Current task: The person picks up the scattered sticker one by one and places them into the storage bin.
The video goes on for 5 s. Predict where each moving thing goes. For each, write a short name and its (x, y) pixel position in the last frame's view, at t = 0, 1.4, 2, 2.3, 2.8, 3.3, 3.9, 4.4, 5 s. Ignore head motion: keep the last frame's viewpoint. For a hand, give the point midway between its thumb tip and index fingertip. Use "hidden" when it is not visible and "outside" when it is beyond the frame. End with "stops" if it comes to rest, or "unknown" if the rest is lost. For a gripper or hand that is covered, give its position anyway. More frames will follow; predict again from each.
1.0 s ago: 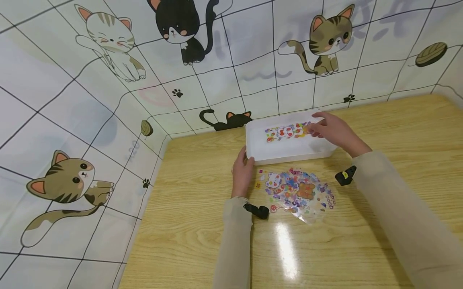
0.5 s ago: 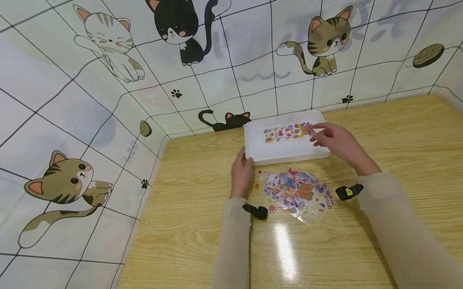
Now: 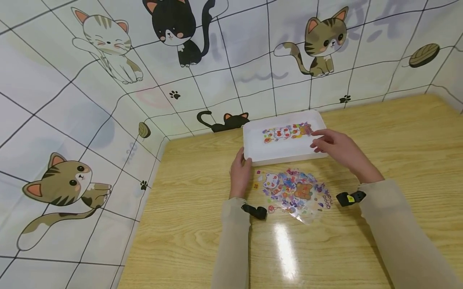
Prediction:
clear sticker sheet with orange bear and white cat: (284, 186) (285, 184) (288, 184) (288, 184) (288, 183) (293, 188) (294, 185) (288, 177) (287, 178)
right hand: (316, 137) (307, 179) (310, 180) (312, 181) (312, 175) (311, 172) (312, 172) (310, 171) (309, 170)

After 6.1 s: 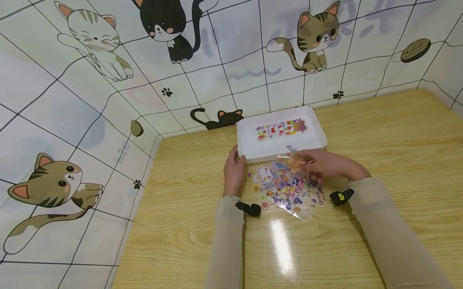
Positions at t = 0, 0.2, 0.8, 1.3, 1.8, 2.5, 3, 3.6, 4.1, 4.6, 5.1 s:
clear sticker sheet with orange bear and white cat: (278, 170) (276, 169) (276, 169) (271, 153) (272, 151) (275, 144) (277, 138) (276, 133) (275, 131) (274, 124) (277, 123)
right hand: (299, 165) (300, 164) (302, 157) (301, 145) (301, 144) (303, 139) (307, 135) (304, 129) (301, 124) stops

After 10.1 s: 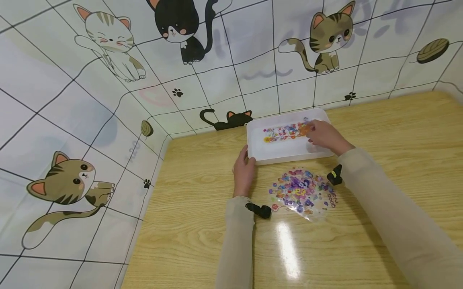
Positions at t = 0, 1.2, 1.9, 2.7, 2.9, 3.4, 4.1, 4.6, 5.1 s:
clear sticker sheet with purple and yellow flowers: (302, 186) (302, 186) (302, 186) (301, 188) (301, 193) (300, 195) stops
right hand: (310, 129) (315, 141) (308, 157) (301, 172) (300, 174) (299, 179) (303, 179) (301, 175) (303, 173)

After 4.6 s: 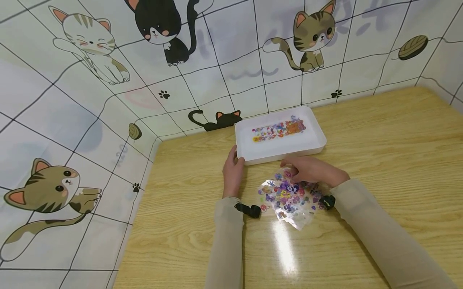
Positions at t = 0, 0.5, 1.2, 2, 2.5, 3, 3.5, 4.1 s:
clear sticker sheet with purple and yellow flowers: (288, 192) (285, 193) (281, 188) (270, 158) (272, 144) (276, 133) (278, 127) (281, 123)
right hand: (288, 173) (290, 172) (292, 168) (295, 147) (299, 138) (301, 134) (304, 129) (304, 127)

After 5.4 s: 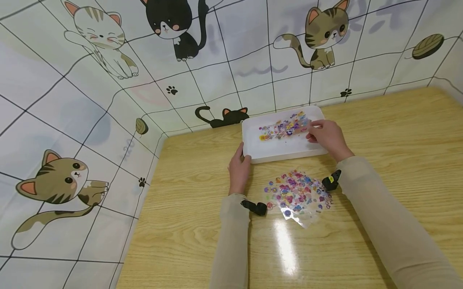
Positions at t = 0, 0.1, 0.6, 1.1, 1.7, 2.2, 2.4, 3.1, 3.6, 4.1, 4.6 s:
right hand: (313, 125) (313, 125) (312, 127) (311, 130) (309, 134) (310, 136) (310, 136) (311, 136) (307, 134) stops

